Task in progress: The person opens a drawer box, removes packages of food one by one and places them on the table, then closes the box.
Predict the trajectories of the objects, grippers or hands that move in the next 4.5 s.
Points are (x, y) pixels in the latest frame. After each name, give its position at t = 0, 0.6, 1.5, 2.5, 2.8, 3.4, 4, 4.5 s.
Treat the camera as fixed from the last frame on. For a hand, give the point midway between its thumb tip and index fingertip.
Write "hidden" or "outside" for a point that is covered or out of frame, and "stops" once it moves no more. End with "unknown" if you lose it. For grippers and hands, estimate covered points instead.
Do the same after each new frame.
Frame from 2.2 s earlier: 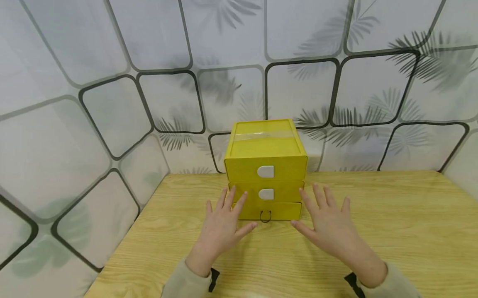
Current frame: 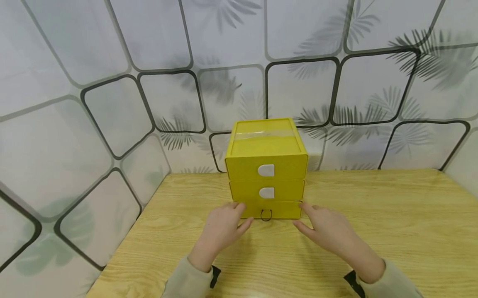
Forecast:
left hand: (247, 217) (236, 192) (222, 162) (224, 160) (225, 158) stops
right hand: (294, 215) (294, 217) (292, 219) (293, 219) (294, 219) (292, 219) (290, 211) (280, 193)

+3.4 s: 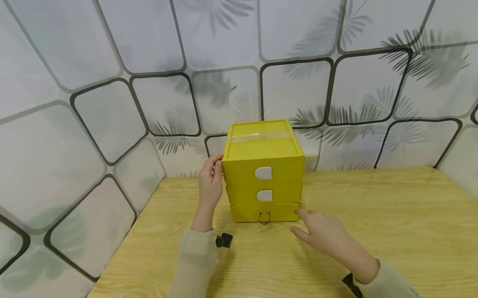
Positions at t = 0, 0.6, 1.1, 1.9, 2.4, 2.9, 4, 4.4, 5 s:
right hand: (291, 222) (288, 214) (278, 195) (267, 171) stops

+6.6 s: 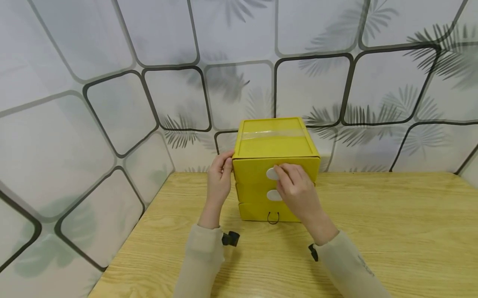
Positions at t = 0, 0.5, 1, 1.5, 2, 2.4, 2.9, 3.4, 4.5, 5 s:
yellow drawer with white handle: (276, 172) (277, 174) (277, 174) (277, 175) (277, 175) (277, 176) (277, 178) (279, 181) (279, 183) (279, 185)
right hand: (277, 172) (278, 174) (277, 175) (278, 178) (277, 180) (278, 183) (277, 186) (279, 190) (279, 198) (279, 200)

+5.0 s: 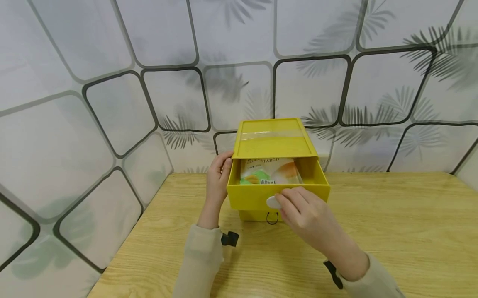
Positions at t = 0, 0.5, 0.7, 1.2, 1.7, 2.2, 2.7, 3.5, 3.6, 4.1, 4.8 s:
yellow drawer with white handle: (279, 185) (279, 186) (279, 187) (279, 189) (279, 191) stops
right hand: (279, 199) (279, 203) (278, 205) (280, 208) (279, 209) (278, 213) (279, 217) (278, 220) (278, 220) (278, 218) (300, 191)

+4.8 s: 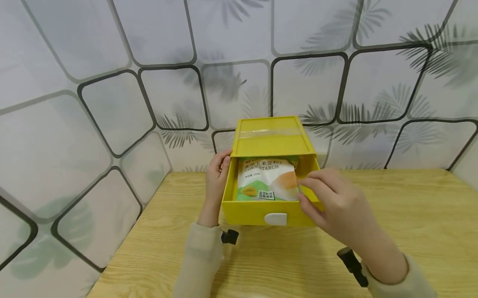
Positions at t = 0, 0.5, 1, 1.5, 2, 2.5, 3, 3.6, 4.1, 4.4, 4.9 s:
right hand: (298, 189) (296, 179) (295, 177) (290, 177) (297, 176) (295, 183) (291, 184) (284, 184) (280, 180) (281, 180) (286, 176)

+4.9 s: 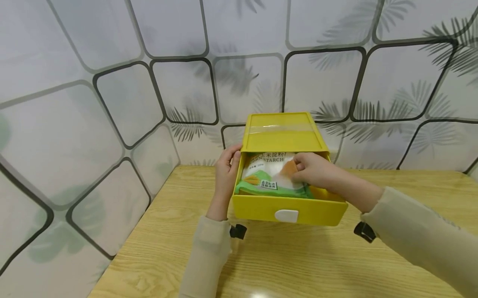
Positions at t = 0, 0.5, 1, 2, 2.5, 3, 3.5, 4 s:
green and white corn starch bag: (274, 174) (276, 173) (278, 171) (286, 174) (295, 168) (301, 164) (322, 150) (347, 138)
right hand: (297, 173) (297, 169) (295, 167) (302, 171) (308, 163) (311, 158) (331, 143) (361, 132)

